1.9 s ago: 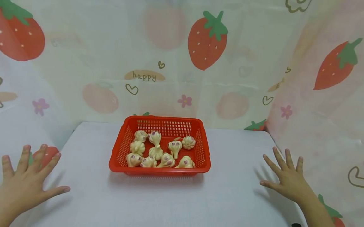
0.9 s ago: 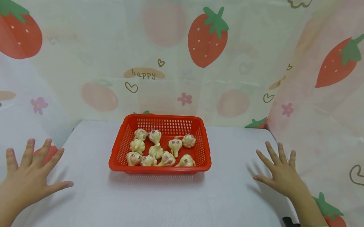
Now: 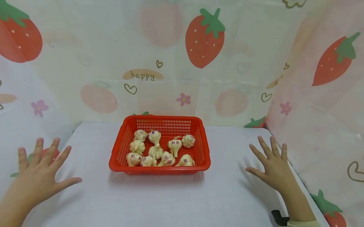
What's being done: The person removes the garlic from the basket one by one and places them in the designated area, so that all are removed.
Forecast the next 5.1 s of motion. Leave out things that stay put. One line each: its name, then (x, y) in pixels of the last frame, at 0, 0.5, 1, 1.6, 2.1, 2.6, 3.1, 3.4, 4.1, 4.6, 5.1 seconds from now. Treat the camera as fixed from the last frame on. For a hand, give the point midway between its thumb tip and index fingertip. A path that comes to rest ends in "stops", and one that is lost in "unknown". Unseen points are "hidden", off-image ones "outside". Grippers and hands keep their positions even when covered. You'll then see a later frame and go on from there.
right hand: (241, 154) (233, 150) (219, 144) (198, 138) (182, 135) (165, 134) (157, 138) (156, 141) (157, 143) (158, 139) (163, 137)

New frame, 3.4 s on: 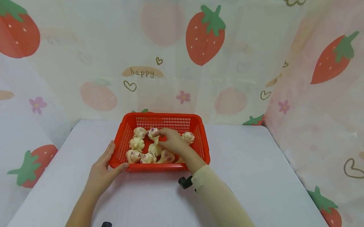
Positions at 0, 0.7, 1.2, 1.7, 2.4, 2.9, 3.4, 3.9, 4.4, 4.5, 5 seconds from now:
white garlic bulb: (155, 149) (155, 149) (155, 145) (159, 143) (182, 145) (201, 146) (215, 145) (224, 143) (222, 143) (220, 141) (214, 138)
right hand: (155, 139) (156, 141) (157, 136) (163, 134) (188, 138) (204, 138) (218, 138) (227, 137) (223, 137) (222, 135) (214, 131)

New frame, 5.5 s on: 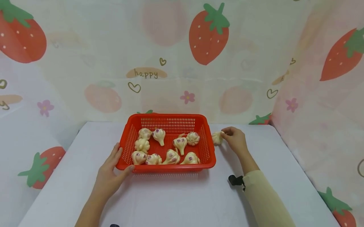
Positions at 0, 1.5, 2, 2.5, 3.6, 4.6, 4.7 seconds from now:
right hand: (217, 131) (211, 128) (195, 129) (176, 132) (163, 146) (166, 157) (167, 157)

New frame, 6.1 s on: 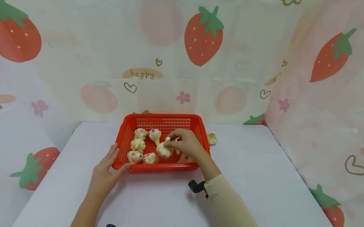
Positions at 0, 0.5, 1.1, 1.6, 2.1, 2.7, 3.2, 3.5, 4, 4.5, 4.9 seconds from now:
white garlic bulb: (165, 149) (177, 144) (196, 145) (206, 148) (217, 143) (236, 140) (233, 138) (231, 134) (226, 134) (224, 137) (224, 137)
right hand: (164, 141) (179, 137) (197, 140) (207, 142) (218, 136) (235, 135) (232, 135) (229, 130) (224, 129) (222, 130) (222, 131)

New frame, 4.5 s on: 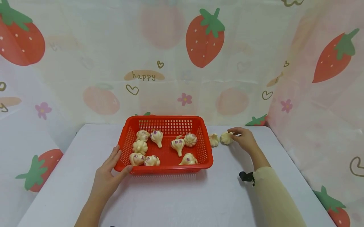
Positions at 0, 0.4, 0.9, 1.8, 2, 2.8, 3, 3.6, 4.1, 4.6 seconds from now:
right hand: (224, 131) (224, 132) (225, 131) (211, 129) (202, 129) (157, 136) (148, 138) (134, 148) (135, 155) (134, 156)

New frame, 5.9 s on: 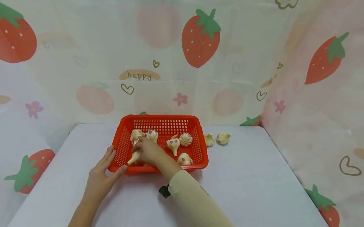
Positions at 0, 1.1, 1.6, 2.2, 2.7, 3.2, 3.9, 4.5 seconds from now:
white garlic bulb: (137, 156) (138, 158) (142, 149) (169, 151) (197, 155) (216, 150) (233, 145) (245, 145)
right hand: (134, 154) (133, 151) (142, 140) (168, 140) (195, 142) (214, 139) (232, 136) (245, 138)

